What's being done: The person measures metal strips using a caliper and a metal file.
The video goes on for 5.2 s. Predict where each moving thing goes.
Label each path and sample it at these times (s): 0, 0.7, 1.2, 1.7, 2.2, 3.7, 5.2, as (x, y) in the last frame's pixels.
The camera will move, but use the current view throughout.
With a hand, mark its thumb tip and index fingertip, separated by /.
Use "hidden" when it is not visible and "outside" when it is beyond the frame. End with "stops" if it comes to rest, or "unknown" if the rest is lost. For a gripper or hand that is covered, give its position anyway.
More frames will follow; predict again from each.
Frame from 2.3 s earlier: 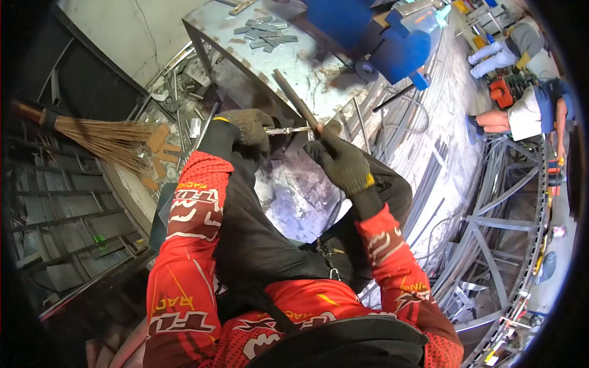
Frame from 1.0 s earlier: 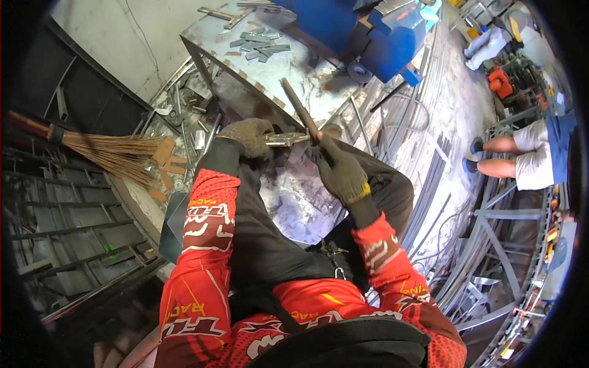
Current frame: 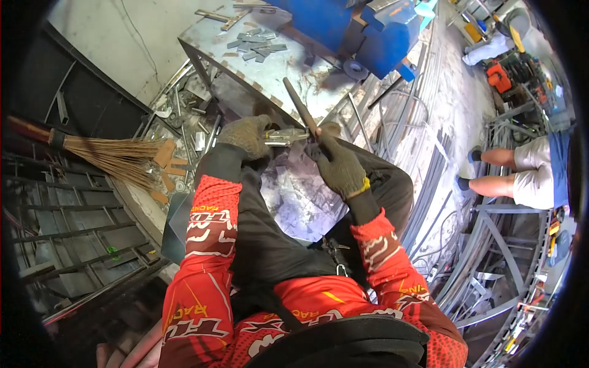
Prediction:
long metal file: (302, 109) (320, 141) (316, 139) (325, 142) (329, 100) (365, 121) (351, 127)
locking pliers: (277, 137) (277, 138) (276, 138) (277, 142) (280, 140) (321, 73) (321, 72)
small flat metal strip: (309, 134) (309, 135) (311, 136) (312, 138) (314, 139) (349, 30) (327, 34)
left hand: (267, 149)/(265, 124) (266, 155)/(271, 130) (267, 156)/(272, 135) (271, 154)/(274, 136) (268, 158)/(273, 141) (330, 97)/(319, 81) (338, 89)/(322, 81)
right hand: (319, 154)/(318, 128) (334, 187)/(336, 158) (330, 188)/(332, 162) (342, 193)/(342, 167) (338, 155)/(344, 130) (354, 174)/(368, 155) (346, 174)/(355, 158)

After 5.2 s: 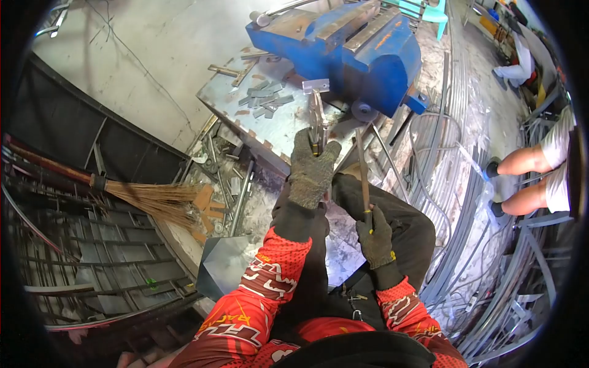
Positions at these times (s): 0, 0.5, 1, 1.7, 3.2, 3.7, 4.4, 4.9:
long metal file: (364, 175) (372, 171) (323, 174) (331, 177) (307, 163) (303, 161) (307, 169) (308, 168)
locking pliers: (317, 129) (323, 211) (333, 210) (299, 197) (286, 194) stops
small flat metal strip: (316, 86) (311, 175) (320, 180) (311, 180) (300, 177) (302, 175) stops
left hand: (335, 144)/(320, 137) (338, 216)/(335, 216) (347, 219)/(343, 211) (304, 213)/(306, 209) (291, 207)/(291, 199) stops
right hand: (359, 223)/(370, 206) (368, 217)/(370, 208) (341, 224)/(346, 201) (350, 219)/(350, 200) (322, 209)/(327, 194) (318, 205)/(323, 187) (321, 215)/(326, 199) (322, 216)/(327, 201)

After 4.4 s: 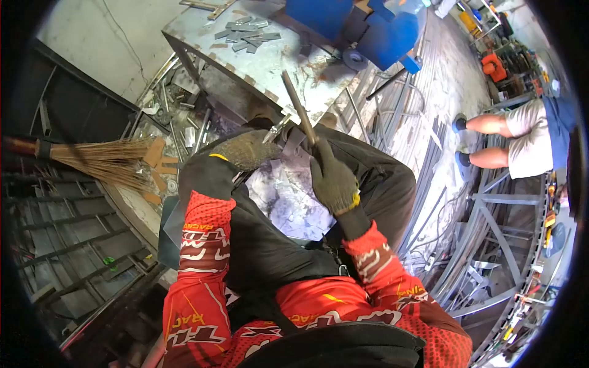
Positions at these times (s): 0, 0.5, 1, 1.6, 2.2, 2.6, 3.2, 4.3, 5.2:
long metal file: (299, 109) (300, 108) (311, 98) (310, 108) (310, 122) (319, 92) (310, 120) (309, 105) (311, 114)
small flat metal strip: (291, 114) (293, 114) (293, 114) (300, 121) (299, 118) (300, 118) (298, 118) (303, 119) (303, 124)
left hand: (280, 151)/(272, 147) (281, 151)/(273, 147) (279, 152)/(272, 144) (289, 151)/(278, 156) (288, 155)/(275, 160) (290, 154)/(276, 159) (289, 149)/(283, 154) (296, 155)/(286, 164) (294, 159)/(276, 165)
right hand: (313, 160)/(319, 143) (315, 162)/(319, 146) (324, 148)/(331, 132) (319, 165)/(326, 146) (321, 176)/(329, 156) (329, 149)/(337, 128) (319, 172)/(327, 150) (324, 156)/(327, 143) (329, 160)/(333, 148)

